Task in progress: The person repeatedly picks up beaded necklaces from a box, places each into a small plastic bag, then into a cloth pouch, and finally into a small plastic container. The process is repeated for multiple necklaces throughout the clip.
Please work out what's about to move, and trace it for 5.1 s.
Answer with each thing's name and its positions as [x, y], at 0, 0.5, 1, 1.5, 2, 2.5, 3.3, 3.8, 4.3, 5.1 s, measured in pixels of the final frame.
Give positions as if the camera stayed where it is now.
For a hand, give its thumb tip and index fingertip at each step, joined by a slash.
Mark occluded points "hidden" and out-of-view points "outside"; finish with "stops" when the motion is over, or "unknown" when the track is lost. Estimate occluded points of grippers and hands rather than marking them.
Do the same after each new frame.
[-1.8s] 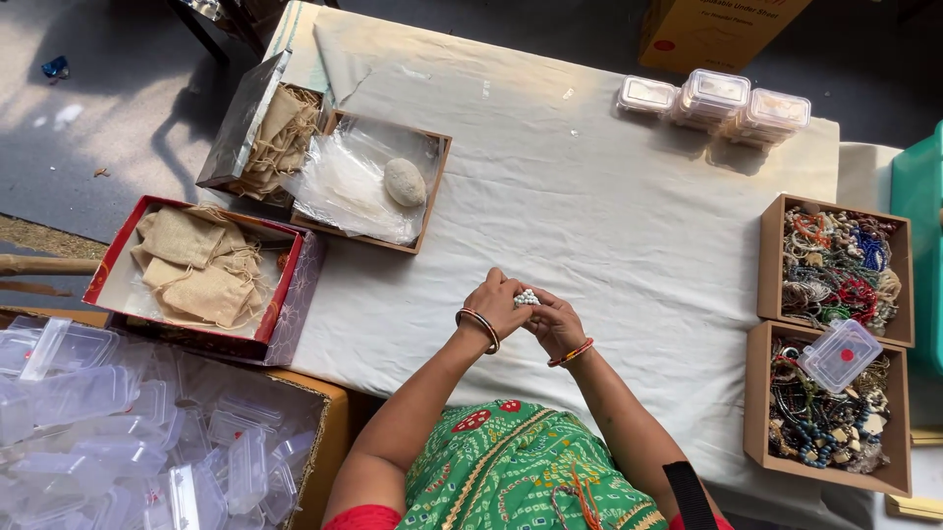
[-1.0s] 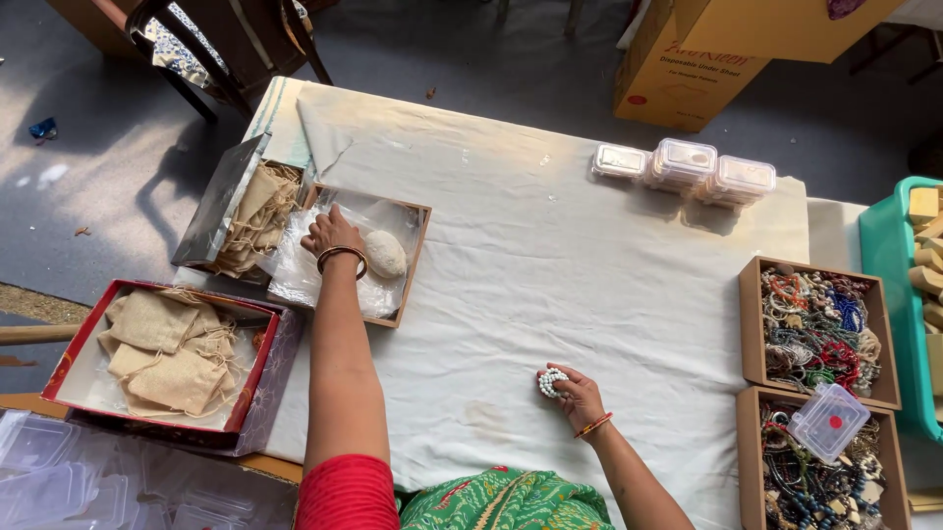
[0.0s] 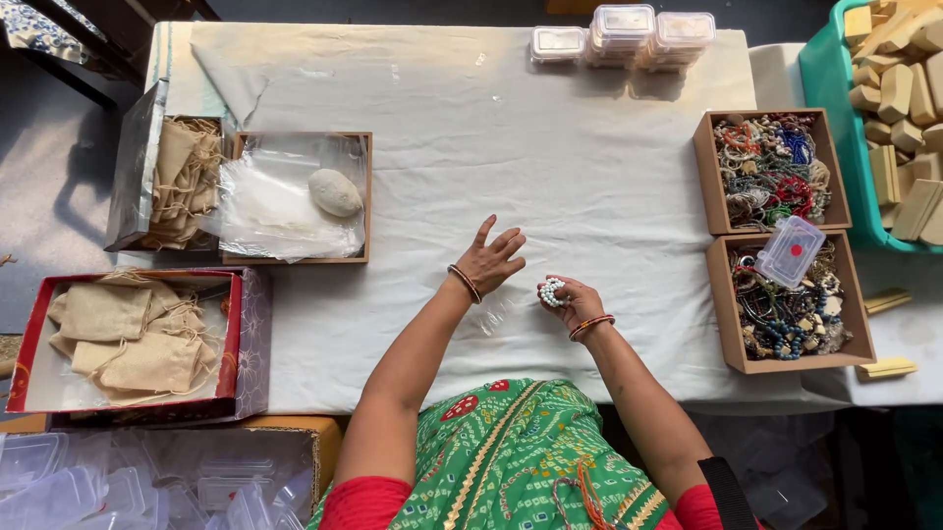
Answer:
white beaded necklace: [553, 291] [542, 302] [520, 289] [522, 270] [495, 289] [481, 262] [510, 274] [512, 269] [522, 280] [543, 302]
small clear plastic bag: [491, 309] [484, 270] [488, 263] [506, 265] [497, 298] [484, 269] [521, 274] [535, 268] [533, 264] [542, 271]
left hand: [512, 256]/[514, 259] [488, 300]/[489, 297] [501, 281]/[505, 274] [509, 270]/[513, 261] [470, 267]/[462, 265] [494, 263]/[497, 252] [508, 297]/[506, 290] [505, 265]/[514, 261] [518, 290]/[509, 265] [547, 285]/[548, 276]
right hand: [560, 292]/[549, 277] [550, 303]/[539, 286] [530, 292]/[516, 277] [525, 277]/[530, 266] [509, 290]/[509, 287] [548, 342]/[601, 250] [563, 291]/[559, 289] [562, 271]/[572, 257] [557, 275]/[564, 266] [557, 264]/[550, 258]

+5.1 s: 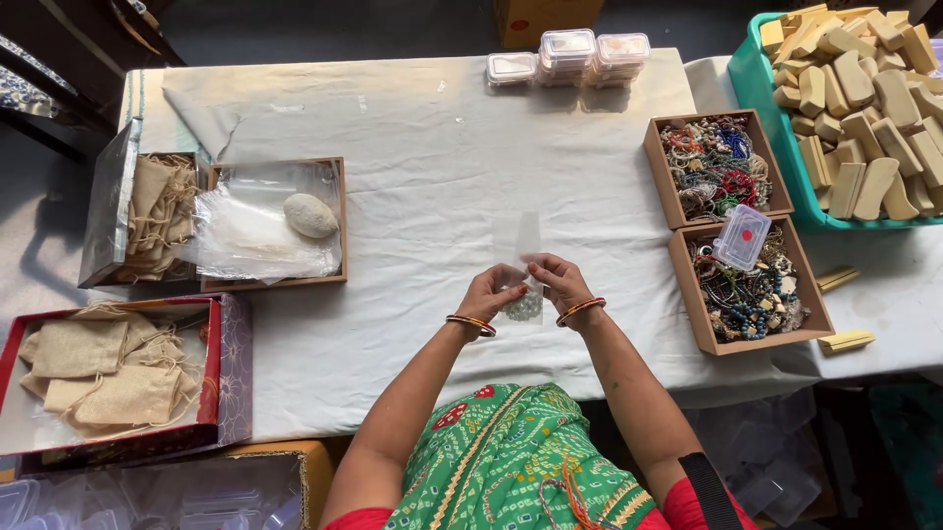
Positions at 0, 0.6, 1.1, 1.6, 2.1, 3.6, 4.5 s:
white beaded necklace: [522, 305] [510, 305] [515, 290] [515, 293] [482, 290] [517, 304] [515, 300]
small clear plastic bag: [519, 275] [508, 290] [515, 278] [515, 289] [482, 290] [516, 302] [515, 300]
beige cloth drawstring pouch: [128, 395] [128, 395] [128, 395] [128, 395] [128, 395] [367, 275] [510, 265]
left hand: [524, 287]/[524, 279] [507, 288]/[507, 280] [511, 281]/[511, 268] [507, 281]/[506, 278] [474, 278]/[483, 276] [377, 265]/[366, 263] [501, 288]/[518, 271]
right hand: [531, 267]/[525, 263] [522, 290]/[511, 279] [522, 273]/[518, 270] [525, 279]/[524, 272] [496, 302]/[492, 280] [522, 304]/[516, 296] [527, 309]/[520, 293]

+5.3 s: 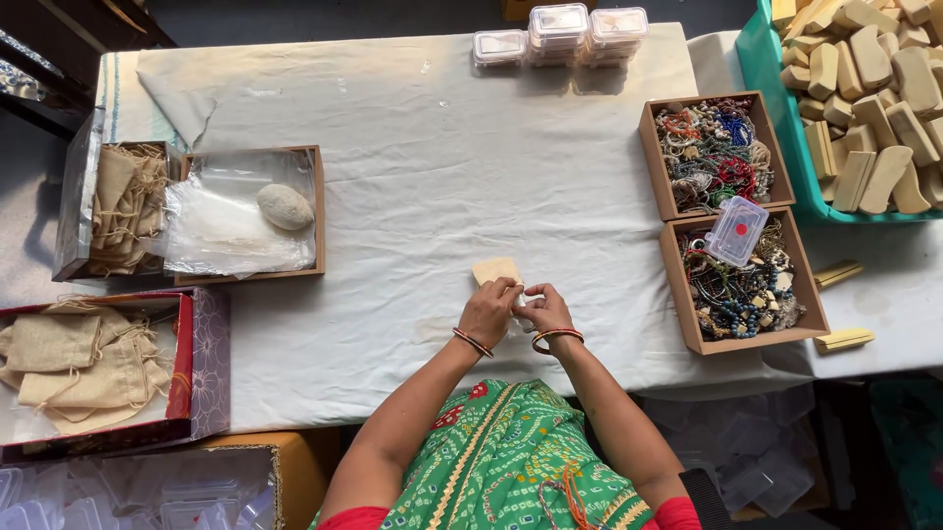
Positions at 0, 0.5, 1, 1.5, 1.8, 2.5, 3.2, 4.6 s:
small clear plastic bag: [522, 315] [515, 302] [500, 277] [483, 263] [493, 258] hidden hidden hidden
beige cloth drawstring pouch: [497, 277] [510, 258] [485, 242] [476, 222] [478, 222] [476, 229] [473, 227] [481, 241]
left hand: [507, 305]/[520, 288] [501, 293]/[491, 259] [489, 244]/[489, 244] [473, 233]/[476, 231] [486, 237]/[486, 235] [493, 251]/[487, 238] [470, 233]/[473, 218] [471, 268]/[477, 261]
right hand: [514, 308]/[526, 295] [523, 286]/[526, 280] [509, 259]/[523, 263] [490, 266]/[498, 254] [498, 257]/[518, 242] [495, 255]/[499, 245] [474, 251]/[481, 222] [489, 271]/[481, 246]

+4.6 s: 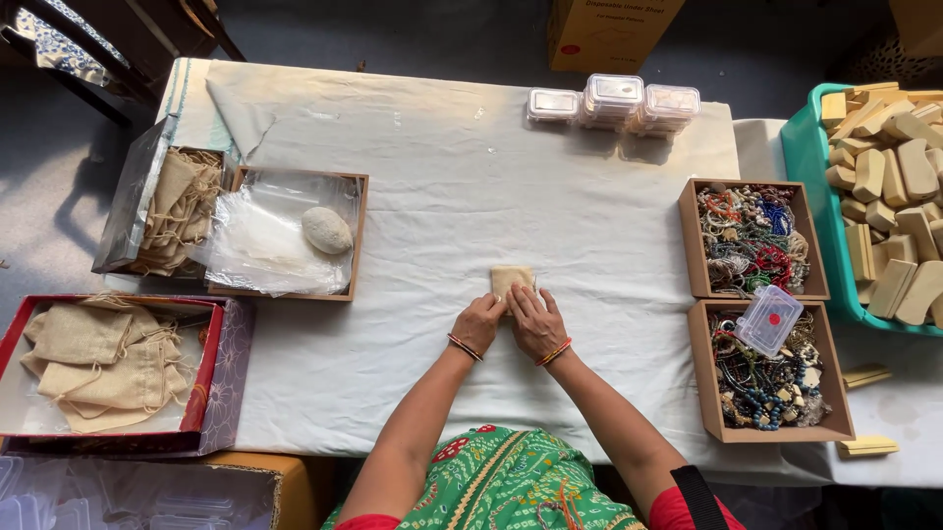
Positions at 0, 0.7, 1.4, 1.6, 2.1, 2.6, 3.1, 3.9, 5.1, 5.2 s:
beige cloth drawstring pouch: [513, 286] [512, 286] [508, 286] [515, 292] [513, 293] [513, 293] [504, 295] [506, 317] stops
left hand: [497, 309]/[504, 303] [501, 310]/[502, 302] [495, 302]/[504, 300] [500, 308]/[503, 295] [505, 319]/[507, 314] [509, 295]/[495, 280] [504, 296]/[477, 278] [498, 321]/[500, 312] outside outside
right hand: [515, 316]/[510, 290] [510, 311]/[513, 292] [508, 316]/[506, 293] [526, 303]/[518, 288] [522, 318]/[518, 314] [518, 301]/[527, 295] [516, 317]/[506, 298] stops

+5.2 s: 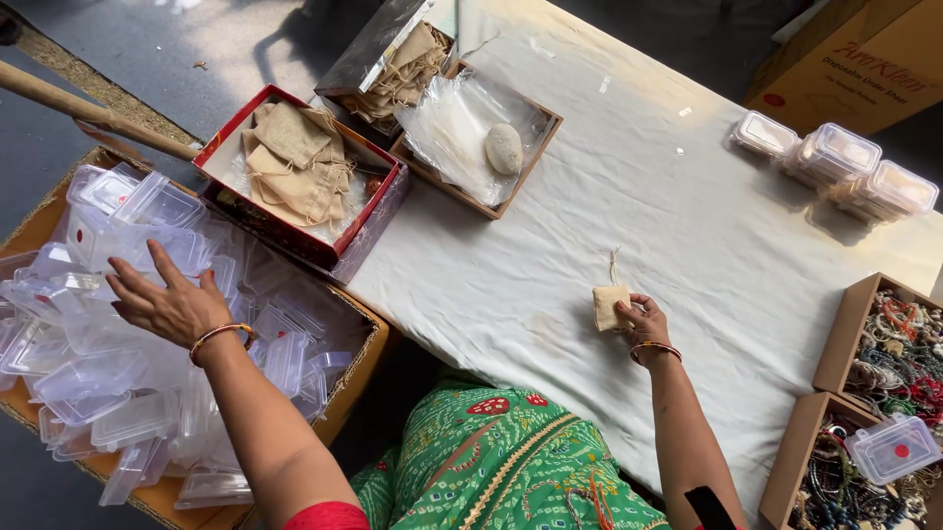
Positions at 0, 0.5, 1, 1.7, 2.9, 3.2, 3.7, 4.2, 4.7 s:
beige cloth drawstring pouch: [611, 308] [608, 308] [604, 312] [628, 297] [623, 309] [621, 307] [626, 321] [627, 323] [615, 322]
small clear plastic container: hidden hidden [163, 241] [600, 317] [627, 300] [632, 299] [631, 312] stops
left hand: [206, 276]/[150, 250] [236, 262]/[203, 224] [173, 242]/[156, 245] [596, 293]/[593, 276] [607, 281]/[591, 267] [619, 310]/[623, 288] [607, 323]/[622, 311] [609, 319]/[628, 309] [611, 331]/[610, 312]
right hand: [621, 302]/[630, 295] [615, 303]/[624, 296] [612, 306]/[621, 299] [628, 308]/[642, 294] [623, 313]/[623, 300] [620, 309]/[621, 300] [636, 334]/[637, 316] [645, 317]/[642, 306] [624, 321]/[623, 317]

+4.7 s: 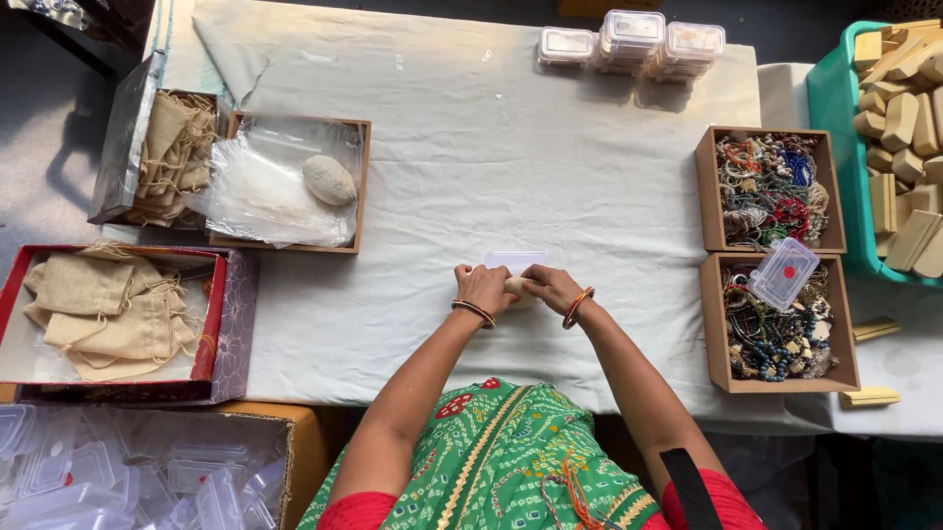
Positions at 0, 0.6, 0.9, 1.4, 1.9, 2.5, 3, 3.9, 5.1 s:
small clear plastic container: [516, 278] [516, 278] [516, 278] [520, 285] [526, 291] [533, 295] [541, 281] [565, 22] [573, 18]
left hand: [516, 298]/[509, 280] [519, 295]/[510, 274] [521, 293]/[508, 281] [512, 289]/[509, 282] [515, 311]/[512, 276] [518, 307]/[516, 286] [528, 290]/[525, 244] [515, 260]/[490, 207] [516, 256]/[492, 202]
right hand: [524, 283]/[523, 277] [528, 278]/[525, 276] [525, 281]/[527, 280] [533, 281]/[531, 278] [527, 288]/[558, 258] [540, 308]/[546, 270] [553, 297]/[564, 246] [571, 40]/[567, 33] [528, 226]/[530, 192]

